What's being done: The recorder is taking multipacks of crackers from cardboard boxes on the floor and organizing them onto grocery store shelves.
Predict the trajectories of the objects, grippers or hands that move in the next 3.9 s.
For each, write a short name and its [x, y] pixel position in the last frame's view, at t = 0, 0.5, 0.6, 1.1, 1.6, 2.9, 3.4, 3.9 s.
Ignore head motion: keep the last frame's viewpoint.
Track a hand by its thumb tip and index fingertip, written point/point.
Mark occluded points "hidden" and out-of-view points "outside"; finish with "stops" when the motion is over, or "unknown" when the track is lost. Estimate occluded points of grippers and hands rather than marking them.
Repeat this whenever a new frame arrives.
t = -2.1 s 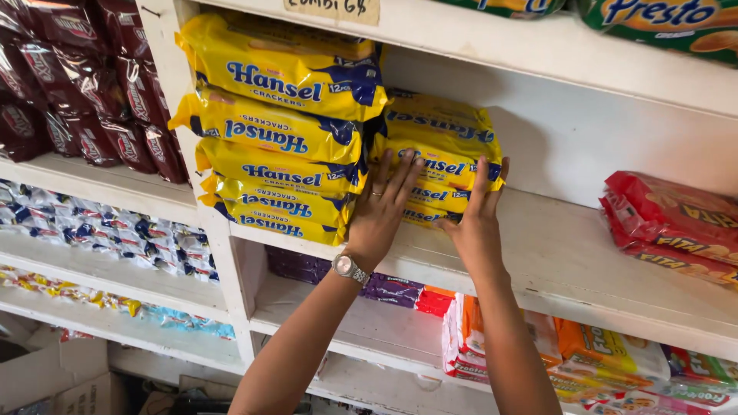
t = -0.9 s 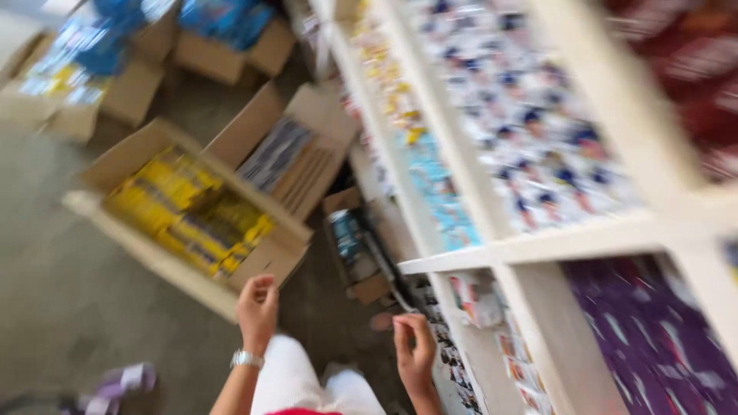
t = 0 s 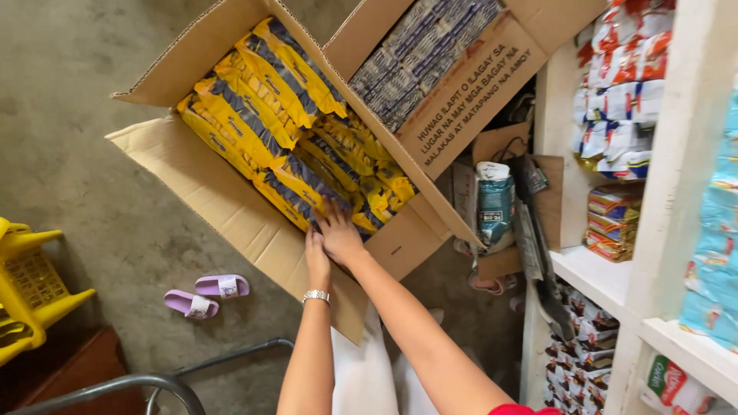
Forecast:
yellow Hansel crackers multipack: [314, 184] [309, 177] [311, 178] [402, 240] outside outside hidden hidden
left hand: [317, 232]/[312, 224] [328, 230]/[315, 222] [328, 230]/[314, 221] [359, 258]/[356, 241] [527, 412]/[521, 382] outside unknown
right hand: [319, 229]/[320, 205] [330, 210]/[337, 171] [332, 209]/[340, 175] [449, 293]/[468, 252] outside outside unknown

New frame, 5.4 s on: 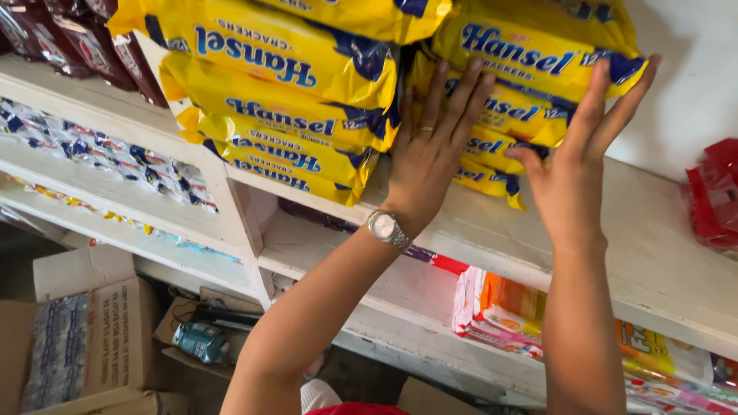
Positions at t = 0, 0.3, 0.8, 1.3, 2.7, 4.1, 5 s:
yellow Hansel crackers multipack: hidden hidden hidden hidden hidden [96, 412] outside
left hand: [454, 129]/[484, 79] [452, 142]/[484, 89] [437, 171]/[452, 107] [256, 296]/[255, 287] outside outside outside
right hand: [504, 152]/[600, 81] [522, 152]/[623, 106] [526, 170]/[597, 126] [370, 340]/[365, 344] outside outside outside/[119, 401]

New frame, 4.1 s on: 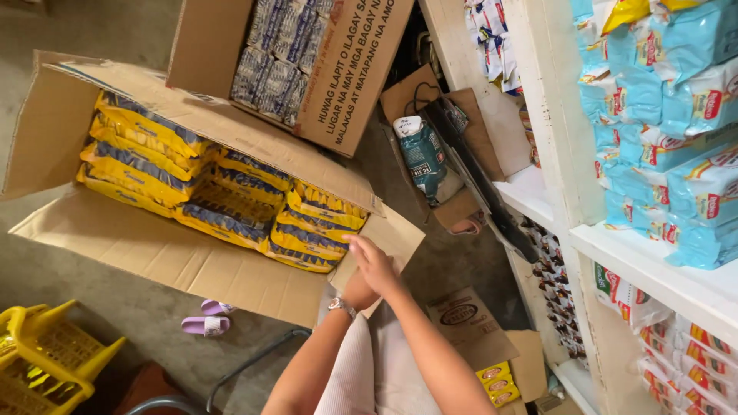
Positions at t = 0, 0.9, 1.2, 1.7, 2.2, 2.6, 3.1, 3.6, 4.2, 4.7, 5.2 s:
yellow Hansel crackers multipack: [329, 202] [313, 199] [308, 212] [371, 265] outside outside outside hidden hidden hidden hidden
left hand: [376, 266]/[375, 255] [306, 215]/[306, 203] [310, 257]/[309, 251] [303, 267]/[269, 240] outside/[488, 361] outside outside unknown
right hand: [362, 246]/[355, 238] [342, 232]/[349, 203] [341, 234]/[348, 206] [407, 297]/[425, 263] outside outside outside unknown

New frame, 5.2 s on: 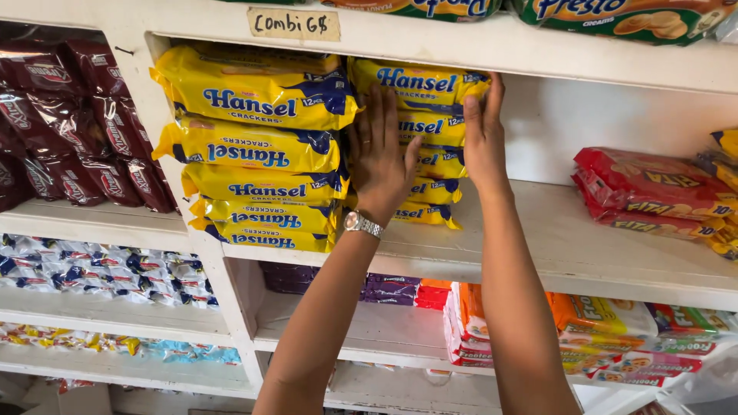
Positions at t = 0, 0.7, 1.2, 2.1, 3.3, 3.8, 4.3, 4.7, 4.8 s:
yellow Hansel crackers multipack: [421, 83] [424, 83] [424, 85] [435, 100] stops
left hand: [420, 138]/[388, 93] [424, 154]/[390, 103] [411, 153]/[388, 107] [356, 267]/[338, 234] outside outside outside outside outside
right hand: [469, 96]/[503, 63] [457, 118]/[495, 82] [435, 138]/[464, 100] [399, 207]/[423, 176] outside/[298, 404] outside outside outside outside

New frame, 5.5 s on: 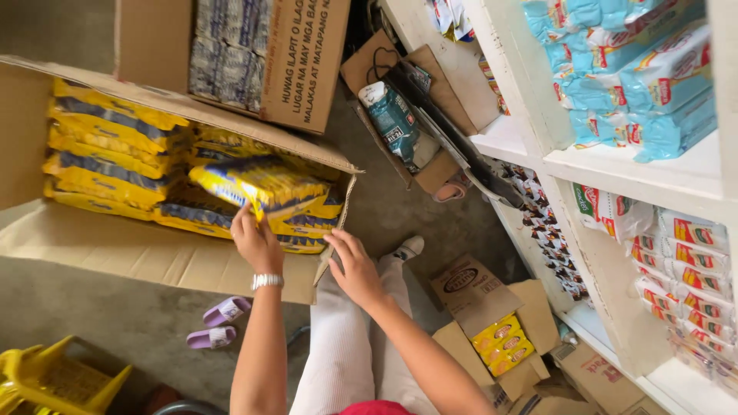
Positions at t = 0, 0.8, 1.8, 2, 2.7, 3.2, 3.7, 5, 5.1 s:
yellow Hansel crackers multipack: [259, 187] outside outside outside outside outside outside outside outside
left hand: [261, 214]/[252, 207] outside outside outside unknown
right hand: [330, 259]/[326, 241] outside outside outside outside outside outside outside outside

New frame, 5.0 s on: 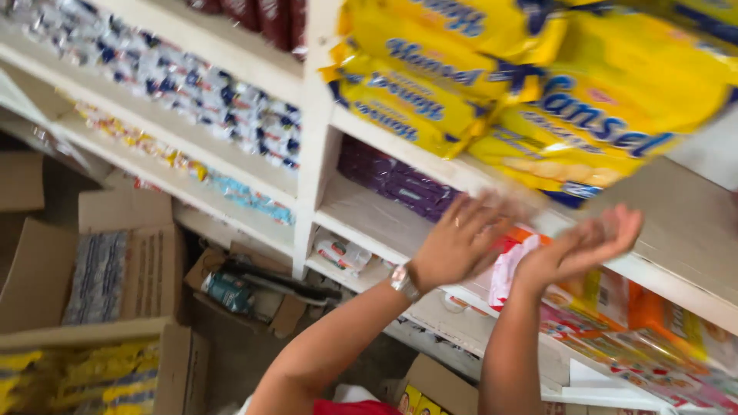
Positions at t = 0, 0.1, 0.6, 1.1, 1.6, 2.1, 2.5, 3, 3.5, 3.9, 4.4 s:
yellow Hansel crackers multipack: hidden hidden [128, 359] [158, 373] [46, 355] [166, 280] [346, 293] [608, 359] [689, 219] [694, 217] [649, 165]
left hand: [491, 250]/[496, 206] [424, 287]/[435, 263] [140, 402]/[138, 400] [132, 395]/[121, 399] [75, 381]/[68, 380] [85, 293]/[63, 275] [282, 354]/[284, 286] [484, 395]/[518, 347] [665, 247]/[677, 193] [628, 244]/[669, 203] [611, 185]/[630, 160]
right hand: [556, 215]/[603, 212] [487, 252]/[504, 242] [198, 414]/[192, 402] [162, 378]/[156, 375] [114, 381]/[111, 342] [200, 309]/[216, 274] [386, 332]/[386, 320] outside/[663, 390] outside [681, 290]/[734, 245] [660, 223]/[701, 186]

